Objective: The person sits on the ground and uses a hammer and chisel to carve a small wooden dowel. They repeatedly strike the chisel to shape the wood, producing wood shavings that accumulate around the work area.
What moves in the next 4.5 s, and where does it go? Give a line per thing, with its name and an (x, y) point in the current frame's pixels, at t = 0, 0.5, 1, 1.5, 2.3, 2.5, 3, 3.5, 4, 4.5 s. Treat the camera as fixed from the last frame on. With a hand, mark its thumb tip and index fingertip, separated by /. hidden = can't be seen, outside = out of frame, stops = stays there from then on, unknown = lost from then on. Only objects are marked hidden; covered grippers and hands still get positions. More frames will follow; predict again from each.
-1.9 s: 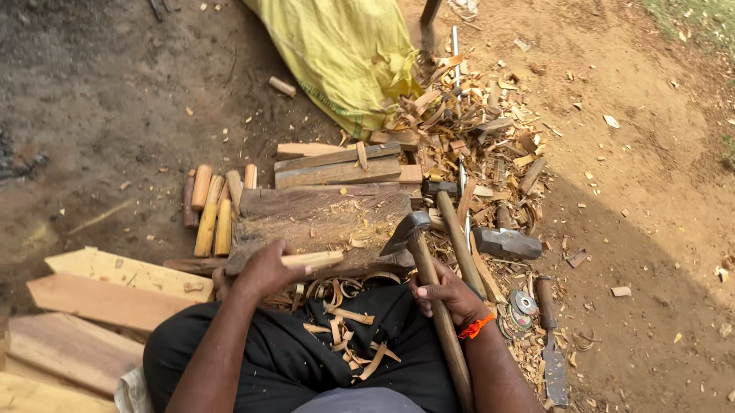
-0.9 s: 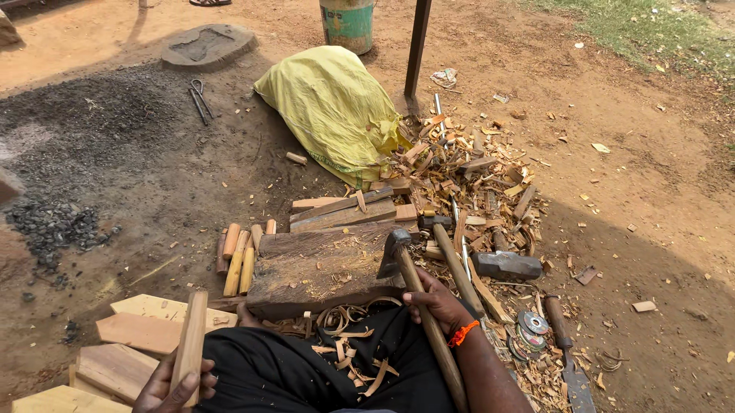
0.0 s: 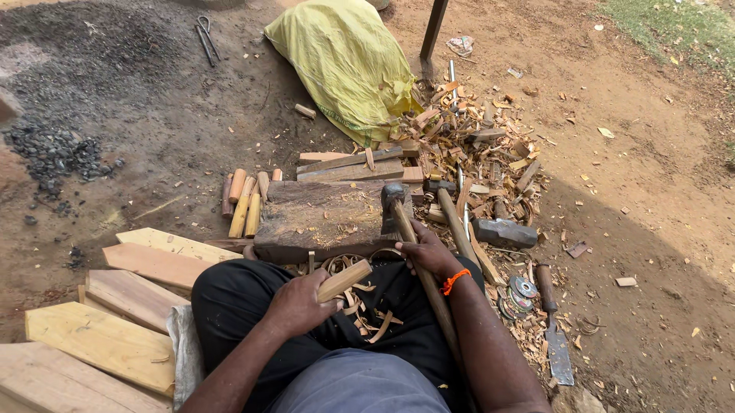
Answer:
adze with wooden handle: (412, 244) (416, 234) (411, 232) (410, 232) (404, 238) (402, 251) (395, 244) (400, 247) (400, 249) (398, 254)
faceted wooden dowel: (341, 281) (318, 195) stops
handful of wood shavings: (365, 315) (365, 315) (360, 312) (360, 308) (336, 252) (383, 94) hidden hidden hidden hidden
left hand: (335, 303)/(323, 285) (312, 221)/(306, 199) (360, 314)/(371, 259) (374, 313)/(367, 269) (347, 247)/(345, 241) (376, 123)/(384, 55) (356, 303)/(350, 270) (341, 340)/(344, 333) unknown
right hand: (395, 246)/(400, 217) (405, 243)/(410, 213) (401, 243)/(403, 209) (399, 242)/(402, 208) (394, 246)/(395, 213) (391, 257)/(392, 225) (387, 252)/(386, 219) (392, 254)/(390, 222) (394, 256)/(390, 225) (394, 259)/(389, 229)

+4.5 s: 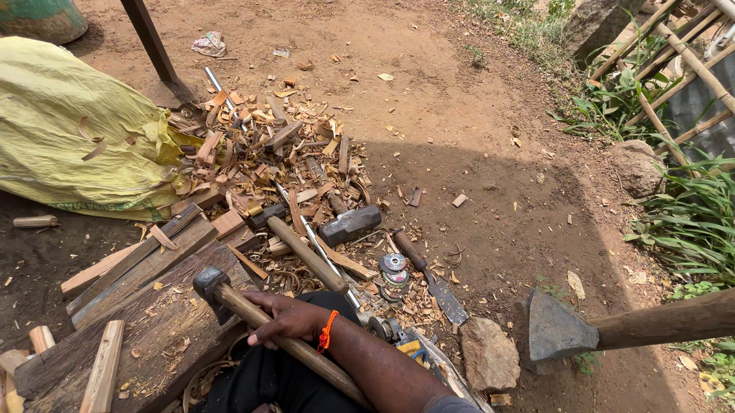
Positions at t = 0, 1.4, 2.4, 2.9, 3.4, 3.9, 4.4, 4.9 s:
adze with wooden handle: (260, 321) (264, 284) (273, 271) (263, 273) (253, 299) (187, 316) (60, 321) (71, 334)
faceted wooden dowel: (103, 367) (103, 367) (103, 367) (93, 316) (1, 352) (23, 351) (39, 350) (36, 350)
right hand: (253, 339)/(237, 293) (253, 304)/(240, 258) (264, 292)/(258, 248) (259, 294)/(252, 253) (248, 316)/(244, 291) (190, 334)/(164, 281) (71, 346)/(29, 281) (78, 355)/(41, 299)

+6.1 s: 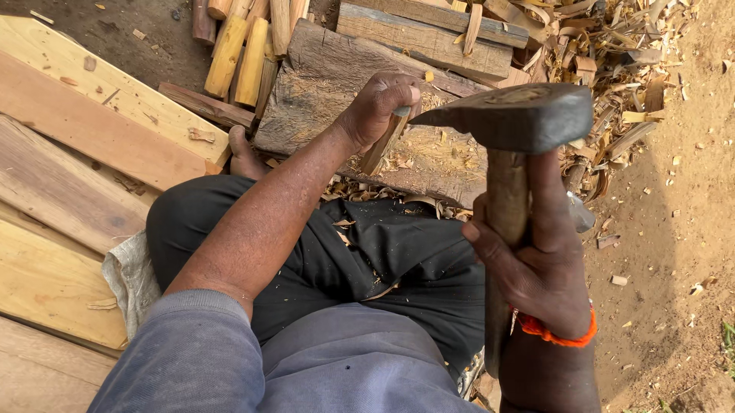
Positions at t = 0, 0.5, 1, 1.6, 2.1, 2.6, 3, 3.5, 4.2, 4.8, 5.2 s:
adze with wooden handle: (505, 206) (494, 212) (465, 213) (421, 214) (469, 222) (478, 216) (452, 211) (452, 217) (480, 224) (479, 233) (458, 240)
left hand: (415, 94)/(408, 115) (414, 90)/(408, 112) (409, 85)/(403, 108) (409, 82)/(405, 106) (414, 92)/(405, 106) (415, 97)/(404, 111) (411, 91)/(401, 107) (403, 85)/(397, 100) (414, 101)/(411, 106) (411, 101)/(408, 111) (412, 79)/(412, 105)
right hand: (464, 232)/(528, 143) (452, 235)/(506, 147) (436, 236)/(473, 159) (409, 235)/(429, 163) (444, 237)/(480, 161) (447, 229)/(492, 150) (432, 234)/(464, 165) (431, 237)/(462, 169) (449, 242)/(498, 171) (446, 246)/(497, 172) (441, 243)/(467, 185)

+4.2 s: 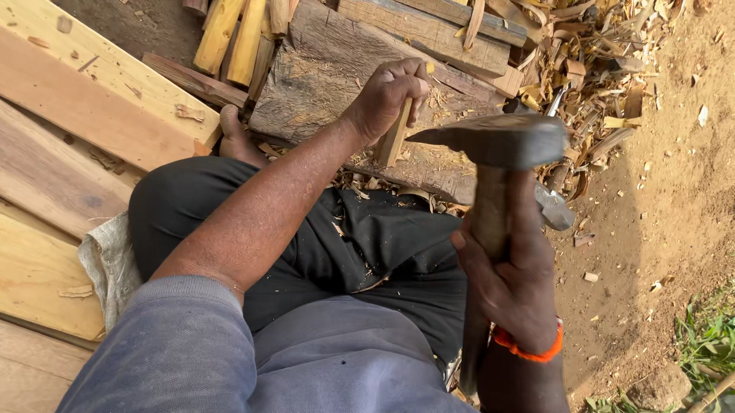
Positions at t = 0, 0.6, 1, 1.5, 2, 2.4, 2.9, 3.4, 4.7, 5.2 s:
adze with wooden handle: (490, 218) (490, 228) (457, 232) (504, 230) (444, 217) (439, 213) (521, 229) (518, 229) (434, 211) (498, 218)
faceted wooden dowel: (395, 130) (394, 128) (393, 120) (386, 126) (386, 133) (384, 132) (392, 136) (390, 134) (383, 120) (387, 132)
left hand: (422, 87)/(417, 92) (418, 87)/(414, 97) (422, 64)/(418, 91) (409, 84)/(403, 102) (419, 75)/(407, 96) (422, 83)/(407, 98) (422, 91)/(414, 111) (416, 88)/(408, 105) (408, 61)/(403, 93) (408, 84)/(404, 103)
right hand: (456, 235)/(514, 165) (454, 239)/(514, 167) (438, 234)/(468, 177) (468, 248)/(526, 181) (427, 231)/(452, 168) (422, 220)/(448, 157) (474, 238)/(545, 161) (473, 240)/(539, 174) (416, 222)/(442, 163) (462, 236)/(512, 158)

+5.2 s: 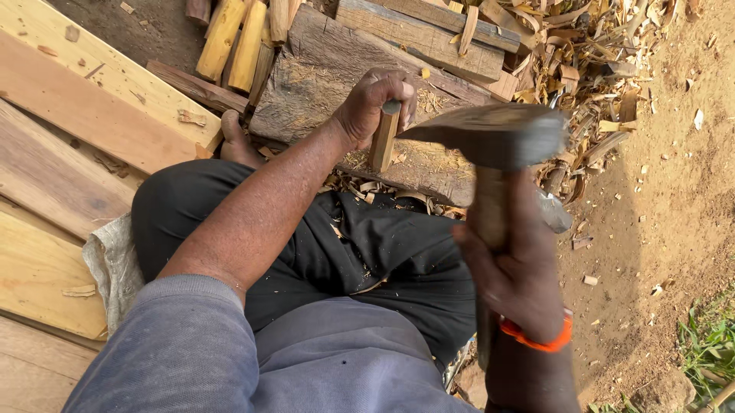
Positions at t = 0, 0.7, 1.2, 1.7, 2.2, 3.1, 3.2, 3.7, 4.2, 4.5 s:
adze with wooden handle: (491, 218) (426, 213) (427, 210) (425, 214) (479, 222) (457, 212) (490, 223) (460, 221) (470, 222) (439, 213)
faceted wooden dowel: (385, 137) (376, 135) (379, 131) (390, 142) (383, 129) (383, 121) (383, 130) stops
left hand: (405, 90)/(401, 108) (401, 77)/(396, 101) (401, 75)/(394, 99) (407, 79)/(405, 100) (396, 55)/(395, 104) (395, 52)/(397, 94) (405, 66)/(399, 99) (412, 83)/(400, 96) stops
right hand: (457, 236)/(504, 160) (417, 222)/(432, 152) (412, 222)/(430, 156) (416, 223)/(433, 161) (453, 237)/(498, 175) (437, 225)/(468, 165) (463, 240)/(514, 182) (439, 234)/(474, 173) (441, 237)/(480, 176) (421, 223)/(448, 159)

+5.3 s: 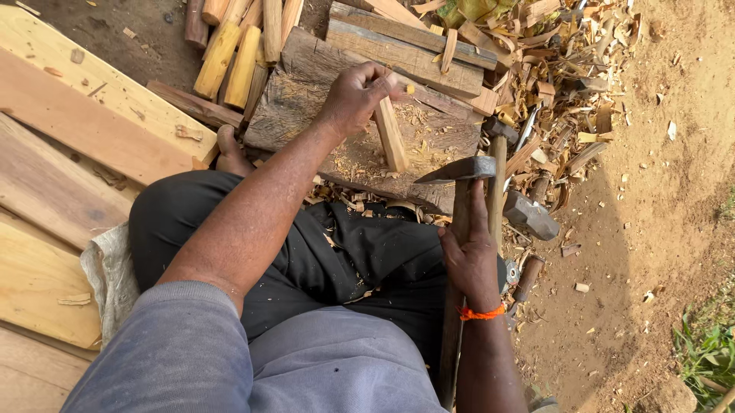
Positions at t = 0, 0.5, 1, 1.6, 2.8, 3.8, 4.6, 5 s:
adze with wooden handle: (462, 227) (458, 218) (476, 209) (487, 222) (485, 193) (443, 189) (423, 193) (447, 199)
faceted wooden dowel: (388, 131) (371, 143) (397, 164) (388, 149) (371, 142) (371, 154) (373, 152) (374, 145)
left hand: (393, 79)/(390, 85) (361, 159)/(350, 138) (385, 186)/(384, 140) (382, 165)/(373, 153) (398, 99)/(389, 115) (409, 106)/(401, 121) (406, 100)/(400, 118) (404, 98)/(395, 115)
right hand: (440, 227)/(476, 177) (442, 223)/(471, 170) (456, 220)/(492, 170) (467, 226)/(512, 179) (454, 214)/(504, 132) (444, 209)/(486, 130) (412, 214)/(432, 139) (427, 221)/(455, 152)

